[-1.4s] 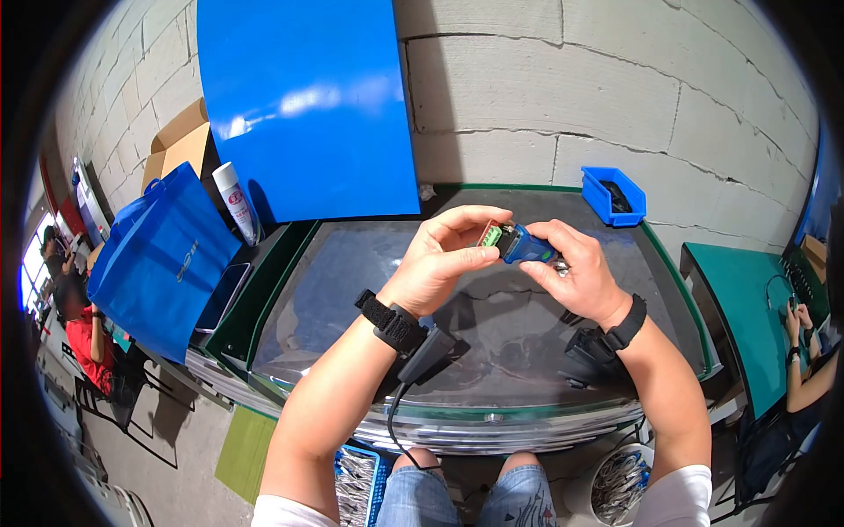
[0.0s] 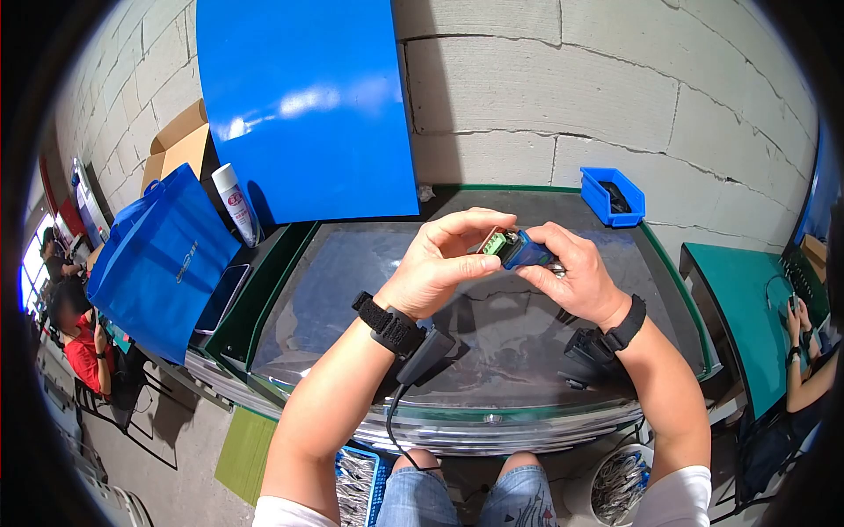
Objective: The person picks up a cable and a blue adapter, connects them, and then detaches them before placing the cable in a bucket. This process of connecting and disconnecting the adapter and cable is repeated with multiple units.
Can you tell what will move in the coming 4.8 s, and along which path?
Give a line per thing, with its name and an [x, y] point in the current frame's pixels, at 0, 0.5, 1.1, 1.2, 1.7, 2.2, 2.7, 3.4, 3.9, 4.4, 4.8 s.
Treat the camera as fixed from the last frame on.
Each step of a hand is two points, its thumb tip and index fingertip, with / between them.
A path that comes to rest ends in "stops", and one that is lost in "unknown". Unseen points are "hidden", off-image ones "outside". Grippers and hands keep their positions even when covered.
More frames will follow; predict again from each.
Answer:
coiled silver cable with blue serial plug: [530, 252] [530, 252] [528, 243] [530, 246] [531, 251] [533, 244] [524, 240] [545, 225] [534, 254] stops
red adapter board with green terminals: [498, 244] [498, 244] [499, 239] [502, 243] [507, 248] [501, 238] [491, 231] [465, 216] [497, 240] stops
left hand: [498, 265]/[506, 218] [499, 262]/[505, 217] [499, 258]/[501, 215] [501, 265]/[505, 216] [500, 276]/[506, 218] [501, 263]/[502, 213] [495, 242]/[491, 211] [456, 206]/[460, 195] [491, 242]/[495, 216] [491, 246]/[490, 215] [498, 254]/[493, 220]
right hand: [522, 270]/[526, 240] [521, 271]/[527, 240] [527, 263]/[530, 232] [526, 265]/[527, 232] [522, 274]/[517, 235] [524, 266]/[529, 234] [527, 260]/[535, 231] [542, 244]/[547, 220] [529, 276]/[530, 249] stops

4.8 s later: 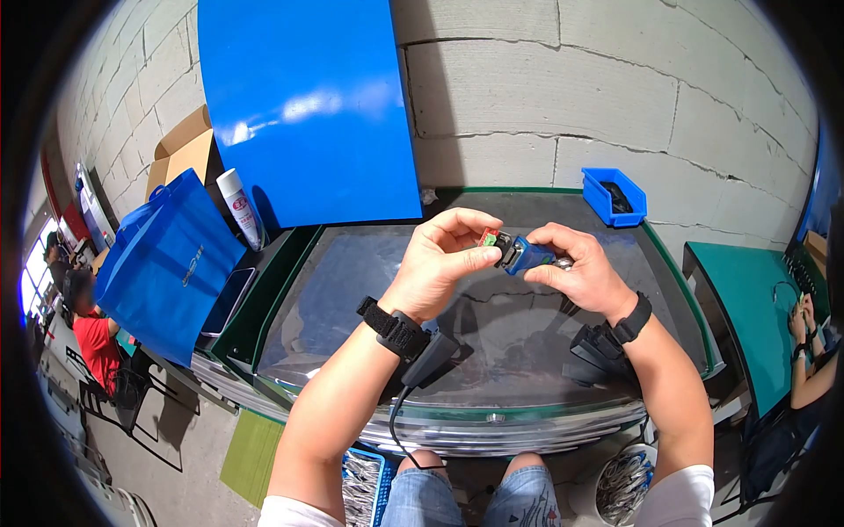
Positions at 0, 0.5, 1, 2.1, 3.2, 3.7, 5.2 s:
coiled silver cable with blue serial plug: [531, 256] [527, 255] [527, 252] [509, 236] [478, 242] [464, 234] [460, 212]
red adapter board with green terminals: [496, 242] [493, 242] [489, 238] [468, 221] [429, 221] [426, 216] [432, 197]
left hand: [499, 255]/[493, 223] [501, 256]/[493, 226] [498, 248]/[490, 226] [485, 227]/[486, 202] [465, 208]/[464, 228] [498, 239]/[504, 244] [517, 264]/[523, 257]
right hand: [528, 278]/[527, 251] [525, 275]/[528, 248] [526, 270]/[530, 242] [546, 249]/[541, 242] [529, 278]/[527, 243] [526, 264]/[520, 234] [551, 245]/[541, 245]

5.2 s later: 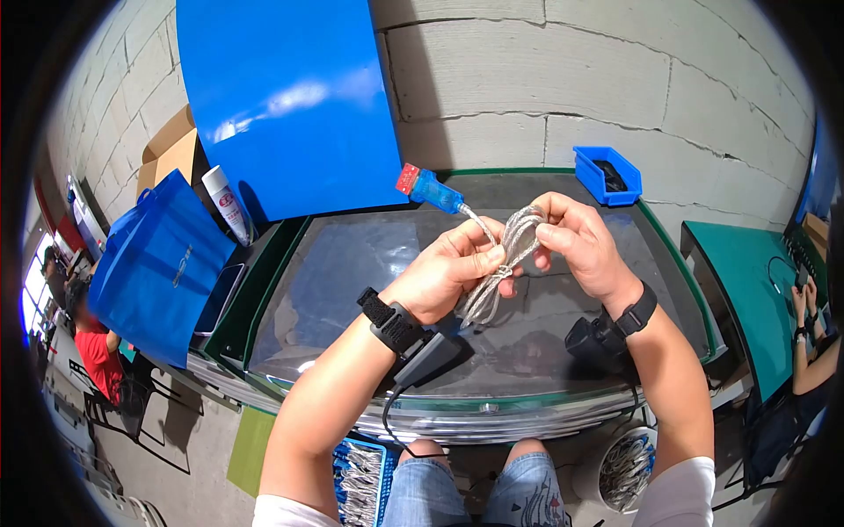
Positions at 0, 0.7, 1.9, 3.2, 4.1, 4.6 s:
coiled silver cable with blue serial plug: [439, 194] [453, 195] [421, 193] [424, 197] [413, 201] [412, 197]
red adapter board with green terminals: [409, 179] [432, 180] [388, 181] [391, 186] [371, 188] [374, 183]
left hand: [502, 246]/[509, 239] [509, 257]/[519, 242] [503, 250]/[503, 215] [494, 233]/[495, 228] [495, 248]/[482, 229] [498, 253]/[484, 226]
right hand: [538, 224]/[528, 225] [542, 222]/[528, 227] [532, 220]/[521, 207] [528, 227]/[528, 207] [517, 224]/[515, 231] [531, 225]/[522, 236]

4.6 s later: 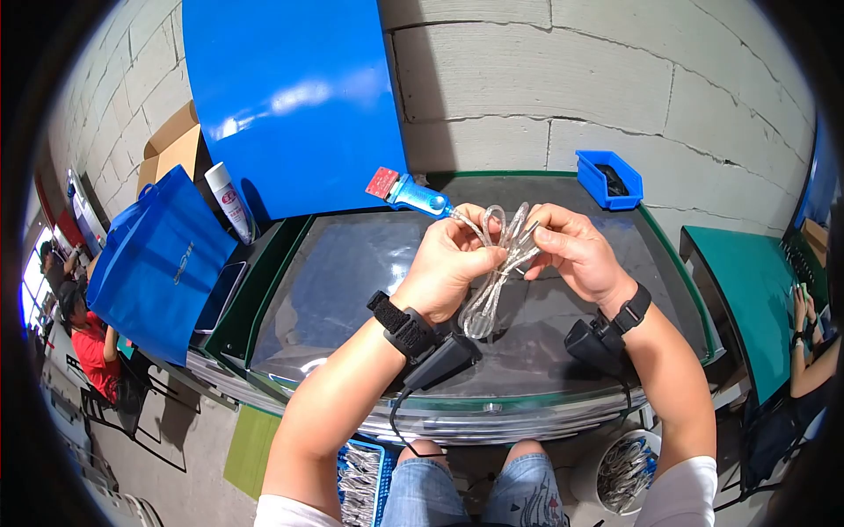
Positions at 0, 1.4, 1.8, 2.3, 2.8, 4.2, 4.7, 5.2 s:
coiled silver cable with blue serial plug: [422, 198] [372, 273] [371, 267] [380, 261] [426, 237] [644, 467] hidden hidden
red adapter board with green terminals: [384, 183] [351, 306] [350, 294] [360, 283] [402, 263] hidden hidden hidden
left hand: [505, 254]/[492, 228] [485, 232]/[465, 210] [478, 225]/[464, 213] [486, 222]/[481, 215] [514, 261]/[525, 251] [284, 391]/[282, 380] [308, 494]/[313, 496] [364, 487]/[361, 483]
right hand: [538, 227]/[529, 239] [520, 245]/[526, 245] [518, 248]/[526, 244] [507, 259]/[518, 219] [535, 252]/[522, 251] [623, 487]/[622, 485] [484, 489]/[476, 483] [418, 486]/[417, 478]

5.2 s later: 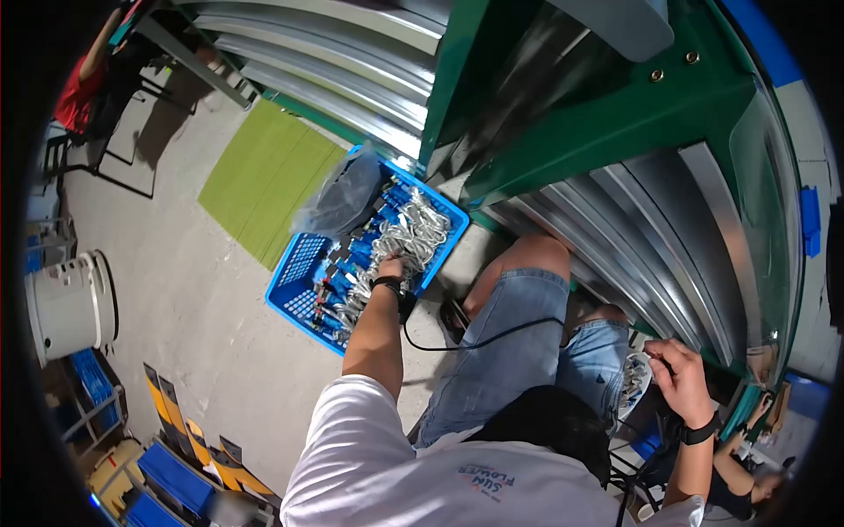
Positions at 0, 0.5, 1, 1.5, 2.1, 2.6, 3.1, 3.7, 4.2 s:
coiled silver cable with blue serial plug: hidden [360, 246] [818, 312] hidden hidden hidden hidden hidden hidden
left hand: [404, 257]/[399, 249] [388, 230]/[389, 234] [713, 399]/[746, 362] unknown
right hand: [654, 362]/[654, 350] [659, 365]/[660, 350] [731, 432]/[745, 420] unknown

